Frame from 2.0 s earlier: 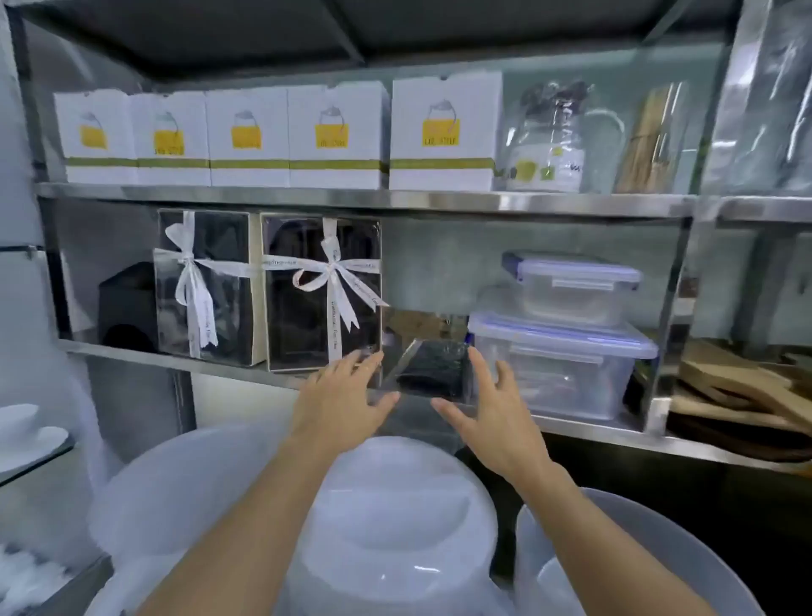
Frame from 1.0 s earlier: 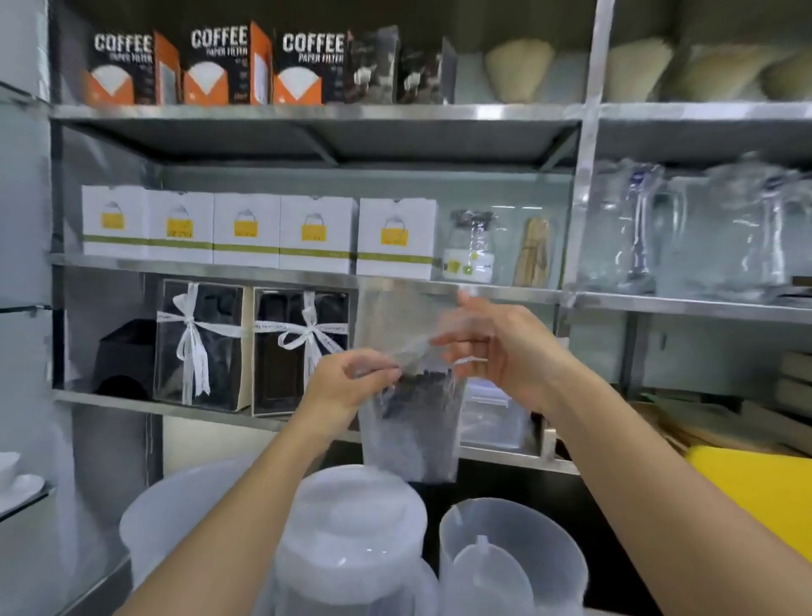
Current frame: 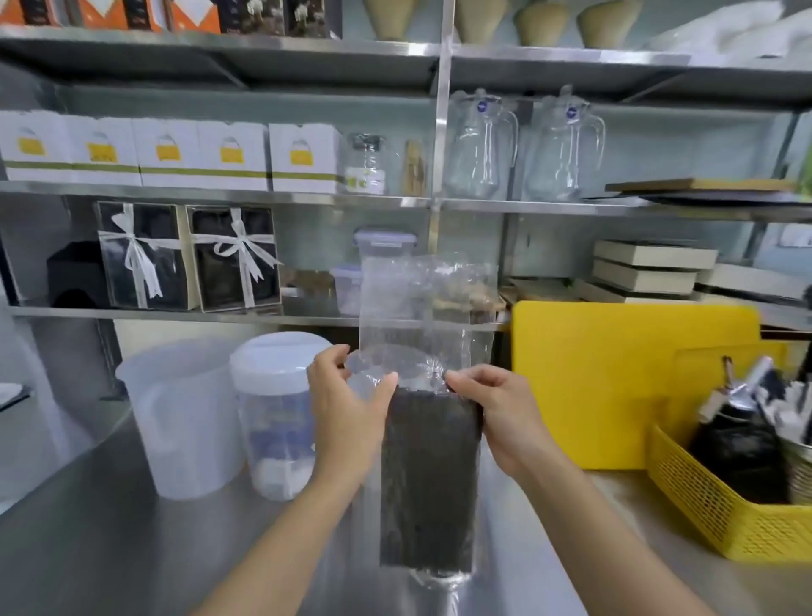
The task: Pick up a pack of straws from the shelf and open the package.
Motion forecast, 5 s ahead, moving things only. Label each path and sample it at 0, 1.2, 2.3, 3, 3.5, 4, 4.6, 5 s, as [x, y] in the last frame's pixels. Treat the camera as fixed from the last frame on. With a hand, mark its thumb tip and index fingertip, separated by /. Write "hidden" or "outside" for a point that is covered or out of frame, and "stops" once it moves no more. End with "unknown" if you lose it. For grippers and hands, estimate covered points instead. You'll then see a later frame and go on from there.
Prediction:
clear plastic wrapper: [425, 409] [510, 447] [476, 448] [481, 440] [470, 411] [502, 364] [494, 389] [497, 367]
large bundle of black straws: [430, 480] [555, 535] [517, 516] [508, 491] [495, 450] [521, 434] [523, 453] [522, 436]
left hand: [393, 370]/[351, 344] [473, 421]/[452, 426] [492, 433]/[373, 299] [503, 432]/[505, 400] [502, 373]/[505, 356] [455, 347]/[354, 270] [413, 380]/[406, 353] [393, 342]/[403, 346]
right hand: [443, 373]/[446, 391] [558, 398]/[605, 418] [561, 419]/[528, 412] [539, 410]/[527, 403] [571, 452]/[575, 367] [605, 386]/[604, 386] [605, 387]/[612, 389] [602, 391]/[609, 391]

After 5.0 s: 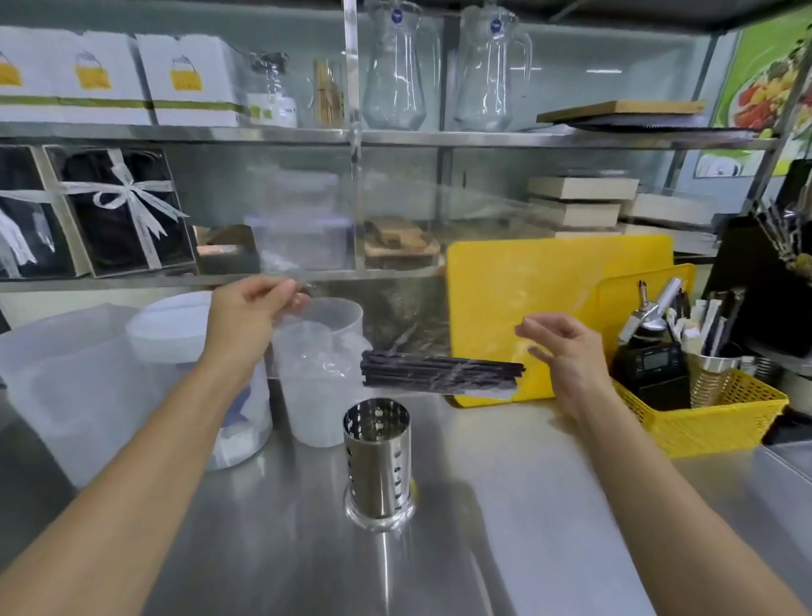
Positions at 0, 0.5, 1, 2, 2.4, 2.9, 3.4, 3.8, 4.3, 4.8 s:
clear plastic wrapper: [412, 305] [412, 326] [483, 326] [499, 331] [482, 328] [395, 314] [355, 333] [336, 323] [342, 299] [381, 215]
large bundle of black straws: [441, 373] [452, 390] [491, 397] [515, 400] [510, 382] [435, 367] [376, 404] [374, 415] stops
left hand: [296, 287]/[306, 291] [306, 324]/[262, 301] [454, 278]/[445, 227] [477, 256]/[466, 260] [427, 265]/[423, 274] [312, 310]/[316, 313] [277, 339]/[275, 334] [262, 342]/[261, 337] [255, 327]/[256, 324] [278, 221]/[274, 217]
right hand: [519, 320]/[526, 320] [527, 330]/[528, 332] [556, 328]/[558, 329] [584, 360]/[590, 355] [563, 325]/[567, 319] [458, 269]/[460, 266] [384, 239]/[389, 228] [414, 277]/[415, 272] [416, 272]/[413, 276] [486, 163]/[490, 163]

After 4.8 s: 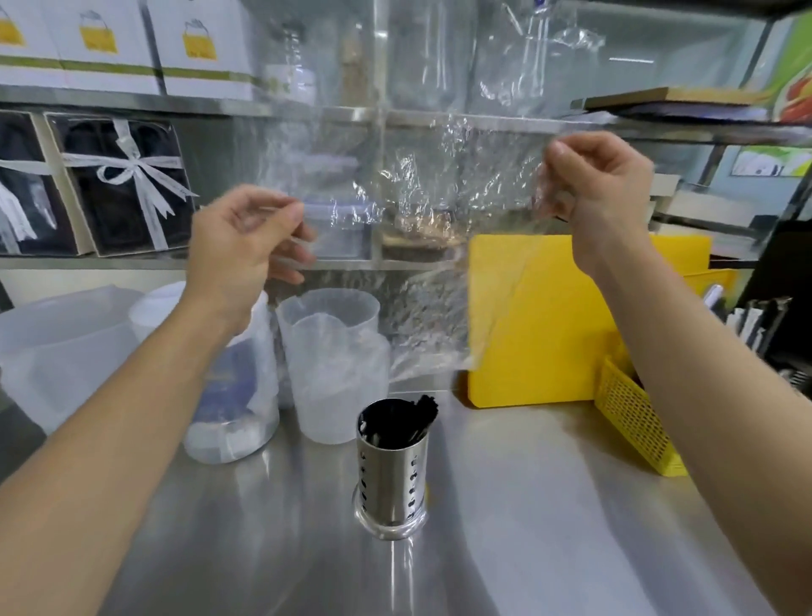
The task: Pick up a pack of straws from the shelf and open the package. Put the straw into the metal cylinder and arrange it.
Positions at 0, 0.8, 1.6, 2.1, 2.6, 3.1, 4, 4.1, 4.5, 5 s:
clear plastic wrapper: [412, 203] [569, 584] [557, 542] stops
left hand: [303, 207]/[299, 203] [520, 535]/[512, 550] [468, 410]/[465, 403] [420, 433]/[385, 393] [408, 397]/[402, 404] [385, 395]/[367, 374] [392, 388]/[389, 371] [394, 387]/[389, 371] [396, 391]/[397, 380] [397, 388]/[391, 373]
right hand: [544, 149]/[550, 149] [679, 498]/[683, 494] [529, 444]/[530, 428] [418, 437]/[411, 392] [401, 404]/[400, 394] [400, 380]/[403, 365] [393, 385]/[390, 377] [395, 385]/[386, 379] [395, 385]/[389, 382] [395, 383]/[395, 382]

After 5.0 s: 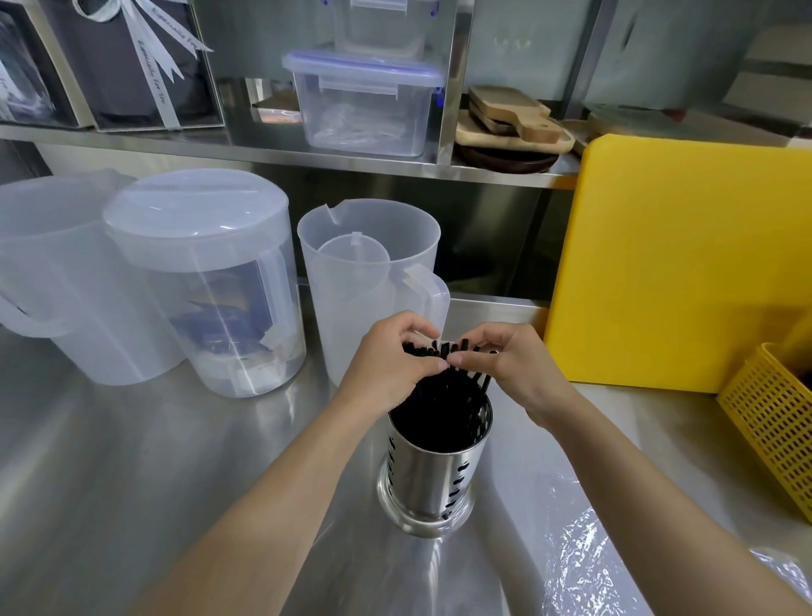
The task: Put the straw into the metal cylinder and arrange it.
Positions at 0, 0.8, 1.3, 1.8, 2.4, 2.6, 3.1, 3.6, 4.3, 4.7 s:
small bunch of black straws: hidden [444, 371] [453, 348] [402, 303] [391, 256] [472, 281] [490, 353] hidden hidden hidden
left hand: [449, 360]/[442, 337] [452, 323]/[446, 306] [469, 330]/[483, 293] [399, 262]/[397, 245] [348, 232]/[350, 221] [424, 265]/[437, 261] [431, 361]/[406, 329] [422, 373]/[414, 356] [424, 388]/[412, 339] [423, 392]/[402, 325]
right hand: [446, 353]/[446, 352] [431, 342]/[428, 342] [446, 311]/[438, 309] [486, 290]/[482, 276] [516, 259]/[493, 268] [501, 255]/[494, 264] [461, 316]/[483, 351] [437, 331]/[437, 327] [416, 356]/[407, 355] [393, 366]/[379, 363]

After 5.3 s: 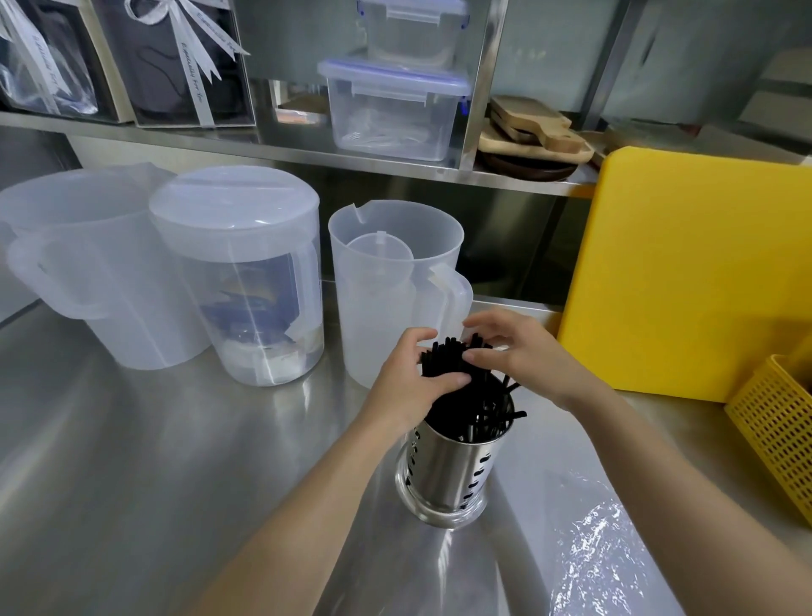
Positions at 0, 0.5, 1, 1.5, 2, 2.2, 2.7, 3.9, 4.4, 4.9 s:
large bundle of black straws: [467, 394] [466, 398] [467, 405] [467, 397] [466, 400] [466, 401] [470, 402] [470, 402] [474, 407] [479, 413]
small bunch of black straws: hidden hidden hidden hidden hidden hidden [457, 358] [538, 325] hidden hidden
left hand: [468, 372]/[443, 328] [461, 370]/[453, 356] [462, 370]/[454, 352] [453, 354]/[450, 326] [455, 363]/[453, 346] [457, 364]/[457, 354] [473, 328]/[467, 308] [440, 330]/[440, 333] [452, 445]/[444, 437] [463, 403]/[455, 402]
right hand: [459, 349]/[456, 319] [468, 353]/[459, 345] [440, 352]/[436, 350] [448, 320]/[448, 320] [449, 337]/[448, 338] [449, 341]/[448, 344] [455, 320]/[461, 318] [544, 276]/[541, 301] [471, 343]/[475, 345] [476, 349]/[472, 353]

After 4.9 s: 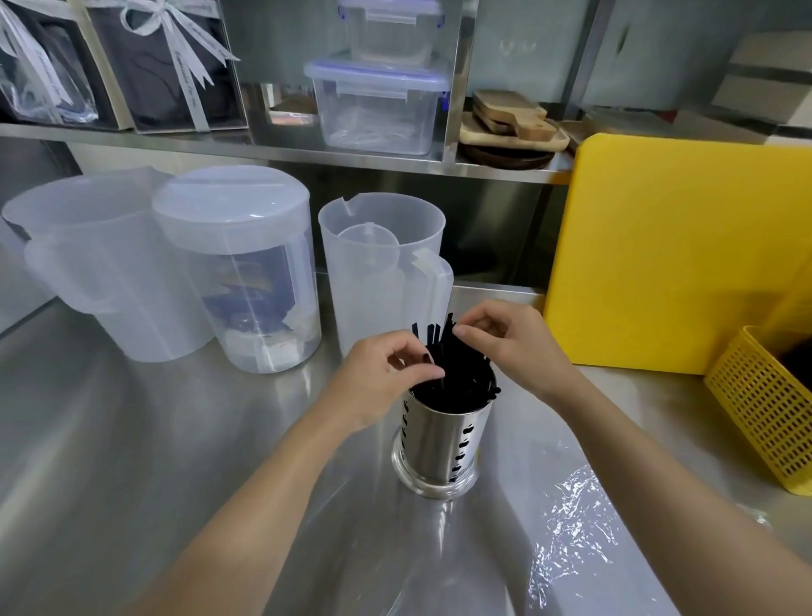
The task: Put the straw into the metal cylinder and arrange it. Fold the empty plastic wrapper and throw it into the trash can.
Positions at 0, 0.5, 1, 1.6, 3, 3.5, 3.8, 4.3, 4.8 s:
clear plastic wrapper: [622, 546] [622, 546] [622, 546] [622, 546] outside outside outside outside outside
single black straw: [435, 381] [435, 326] [482, 262] hidden hidden hidden hidden hidden hidden
left hand: [443, 372]/[435, 369] [423, 282]/[420, 283] [385, 283]/[389, 284] [455, 367]/[435, 347] outside/[519, 528] [534, 598]/[525, 615] [515, 593]/outside outside [562, 540]/[554, 510]
right hand: [455, 323]/[452, 327] [424, 343]/[420, 338] [506, 243]/[504, 242] [440, 373]/[454, 370] outside outside outside outside outside

